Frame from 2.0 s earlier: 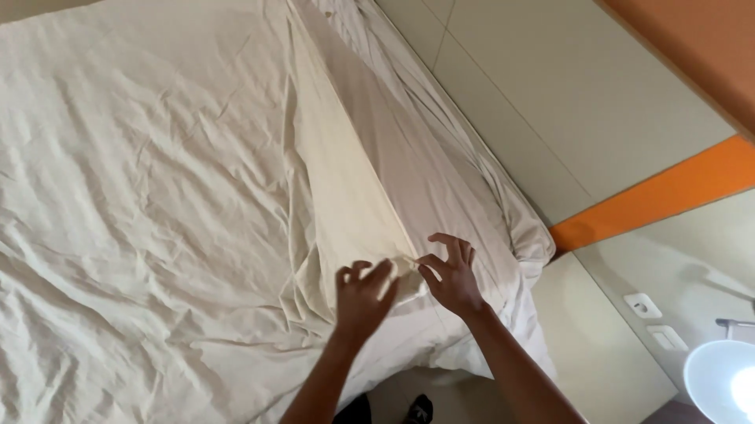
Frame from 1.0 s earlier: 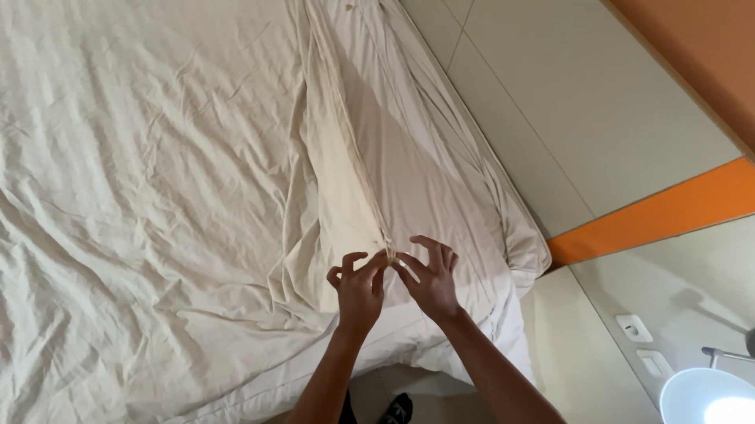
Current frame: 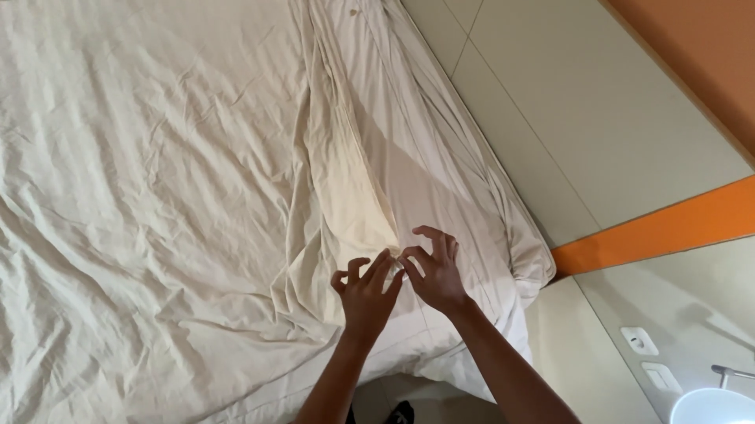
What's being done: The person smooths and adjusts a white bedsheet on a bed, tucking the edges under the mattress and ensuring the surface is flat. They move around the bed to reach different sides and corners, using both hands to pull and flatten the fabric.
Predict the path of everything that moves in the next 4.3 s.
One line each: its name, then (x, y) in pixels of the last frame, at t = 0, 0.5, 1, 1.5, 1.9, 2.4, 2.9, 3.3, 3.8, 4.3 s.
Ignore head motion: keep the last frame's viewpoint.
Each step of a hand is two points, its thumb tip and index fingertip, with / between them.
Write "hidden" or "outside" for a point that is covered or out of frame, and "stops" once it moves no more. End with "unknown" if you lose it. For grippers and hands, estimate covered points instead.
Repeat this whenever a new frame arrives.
white bedsheet: (183, 177) (185, 179) (189, 176) (182, 173) (181, 176) (186, 180) (191, 182) (190, 187) (209, 190) (280, 202)
left hand: (401, 271)/(391, 258) (384, 267)/(389, 250) (377, 263)/(381, 239) (399, 277)/(391, 267) (397, 281)/(397, 274) (409, 299)/(382, 254) (388, 297)/(394, 262) (419, 301)/(384, 254) (405, 275)/(398, 245) (506, 270)/(499, 244)
right hand: (404, 261)/(406, 258) (410, 263)/(411, 258) (402, 268)/(404, 262) (404, 267)/(405, 259) (408, 269)/(410, 261) (409, 267)/(403, 262) (406, 266)/(396, 254) (412, 253)/(391, 251) (419, 247)/(403, 244) (493, 219)/(476, 218)

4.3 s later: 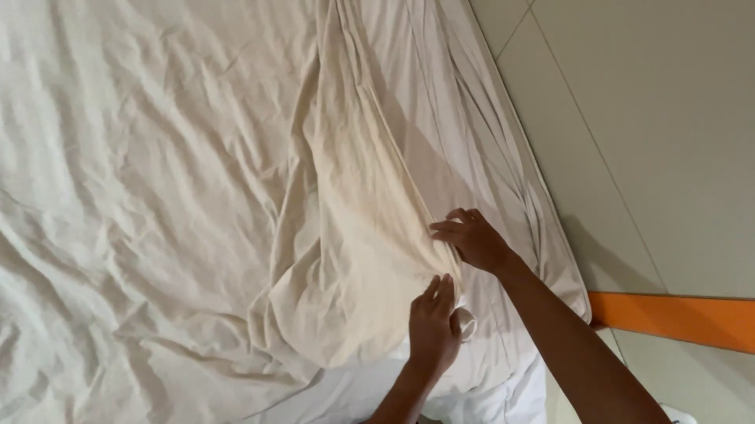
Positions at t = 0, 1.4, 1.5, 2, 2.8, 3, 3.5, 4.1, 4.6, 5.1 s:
white bedsheet: (206, 183) (345, 196) (354, 193) (370, 188) (329, 188) (329, 188) (320, 197) (327, 213) (315, 221) (243, 213)
left hand: (451, 309)/(450, 279) (521, 310)/(525, 287) (531, 313)/(534, 290) (534, 316)/(538, 295) (455, 312)/(455, 284) (431, 310)/(434, 278) (398, 259)/(399, 231) (400, 289)/(412, 271) (409, 315)/(420, 287) (271, 315)/(261, 273)
right hand: (454, 242)/(435, 238) (517, 253)/(509, 241) (526, 258)/(519, 245) (538, 263)/(530, 250) (520, 244)/(521, 228) (485, 262)/(488, 241) (455, 296)/(462, 260) (499, 318)/(486, 288) (427, 327)/(435, 285) (326, 317)/(323, 277)

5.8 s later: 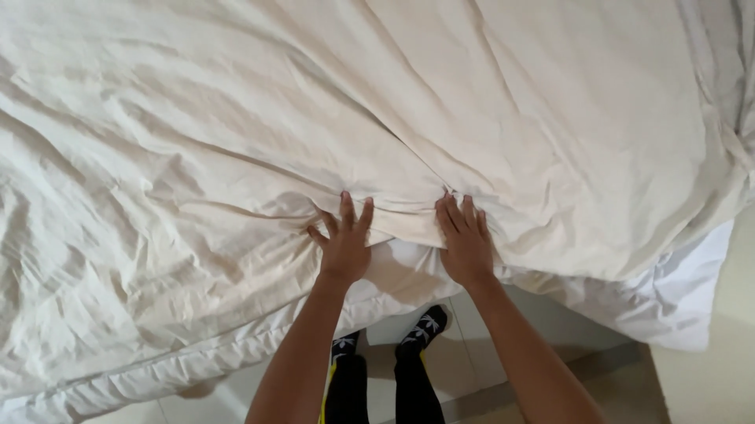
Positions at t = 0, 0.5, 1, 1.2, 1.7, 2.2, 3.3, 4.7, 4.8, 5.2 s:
white bedsheet: (324, 141) (337, 149) (339, 158) (339, 158) (294, 167) (265, 154) (221, 136) (200, 137) (183, 141) (183, 141)
left hand: (363, 241)/(369, 200) (383, 296)/(409, 255) (398, 323)/(390, 277) (339, 304)/(322, 265) (276, 299)/(288, 273) (227, 341)/(243, 320) (195, 313)/(176, 267) (91, 393)/(91, 362) (56, 391)/(42, 351) outside
right hand: (446, 244)/(441, 201) (514, 275)/(493, 231) (467, 289)/(489, 247) (415, 309)/(419, 259) (388, 293)/(378, 268) (375, 309)/(369, 284) (272, 312)/(267, 265) (259, 368)/(251, 327) (213, 380)/(219, 326) (56, 391)/(33, 344)

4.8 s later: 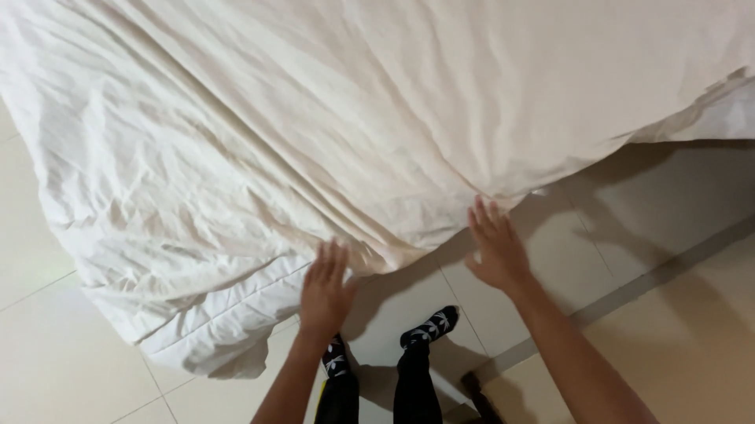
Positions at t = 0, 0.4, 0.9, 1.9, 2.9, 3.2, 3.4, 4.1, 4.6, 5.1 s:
white bedsheet: (348, 112) (348, 112) (296, 128) (277, 128) (274, 171) (282, 174) (276, 180) (243, 160) (401, 18) (401, 18)
left hand: (358, 283)/(348, 248) (266, 284)/(253, 247) (241, 263)/(241, 233) (200, 372)/(188, 337) (201, 308)/(186, 279) (197, 303)/(196, 279) (189, 304)/(194, 282) (105, 398)/(118, 371) outside outside
right hand: (472, 253)/(470, 205) (358, 283)/(350, 235) (364, 273)/(353, 226) (348, 323)/(357, 288) (251, 320)/(246, 272) (258, 313)/(252, 271) (262, 309)/(250, 271) (272, 351)/(268, 322) outside/(219, 405) outside

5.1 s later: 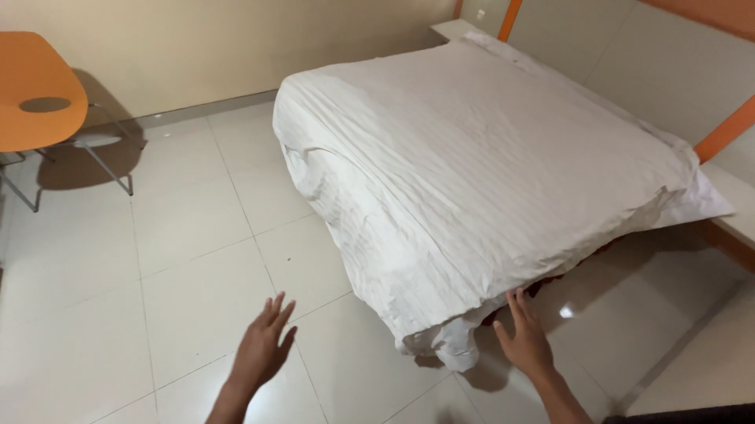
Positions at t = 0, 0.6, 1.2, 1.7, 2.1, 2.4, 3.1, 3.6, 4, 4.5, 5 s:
white bedsheet: (478, 171) (478, 171) (478, 171) (478, 171) (478, 171) (478, 171) (478, 171) (379, 174) (375, 174) (375, 167) (378, 168)
left hand: (295, 329)/(295, 299) (257, 270)/(260, 248) (246, 220)/(248, 201) (267, 191)/(272, 177) (286, 193)/(291, 182) (307, 202)/(313, 192) (350, 198)/(359, 184) (346, 197)/(350, 194) (341, 198)/(347, 193) (341, 197)/(346, 192) (343, 208)/(348, 199)
right hand: (495, 321)/(511, 288) (451, 296)/(467, 268) (400, 240)/(410, 218) (377, 219)/(388, 203) (370, 231)/(382, 216) (368, 232)/(381, 217) (369, 227)/(390, 210) (368, 229)/(374, 216) (364, 230)/(370, 215) (362, 217)/(381, 206) (366, 215)/(382, 202)

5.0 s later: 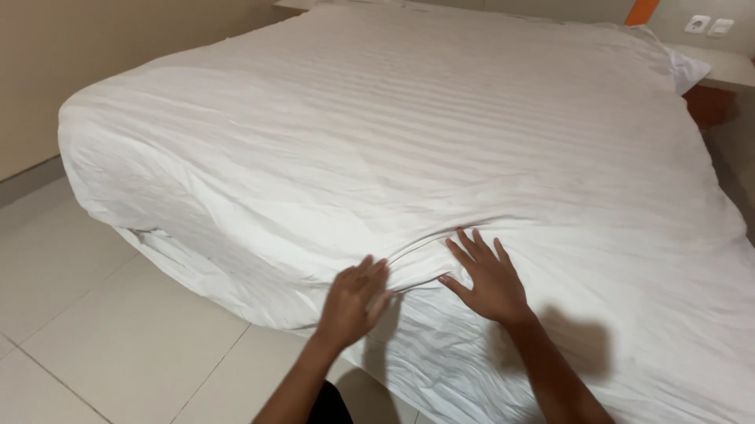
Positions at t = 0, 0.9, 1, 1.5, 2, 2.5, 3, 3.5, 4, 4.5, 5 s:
white bedsheet: (413, 183) (434, 185) (436, 181) (447, 181) (445, 186) (452, 189) (438, 190) (438, 190) (427, 183) (413, 177) (410, 175)
left hand: (386, 293)/(385, 270) (541, 327)/(545, 288) (562, 329)/(565, 291) (597, 348)/(591, 326) (632, 335)/(628, 303) (632, 334)/(632, 308) (504, 282)/(506, 259) (408, 280)/(412, 238) (398, 259)/(410, 243) (395, 260)/(402, 234) (330, 237)/(337, 215)
right hand: (439, 280)/(449, 240) (585, 325)/(584, 297) (594, 322)/(589, 296) (643, 353)/(655, 312) (680, 340)/(670, 318) (672, 341)/(677, 310) (541, 312)/(558, 270) (433, 297)/(443, 242) (440, 275)/(433, 250) (392, 270)/(396, 216) (386, 265)/(377, 225)

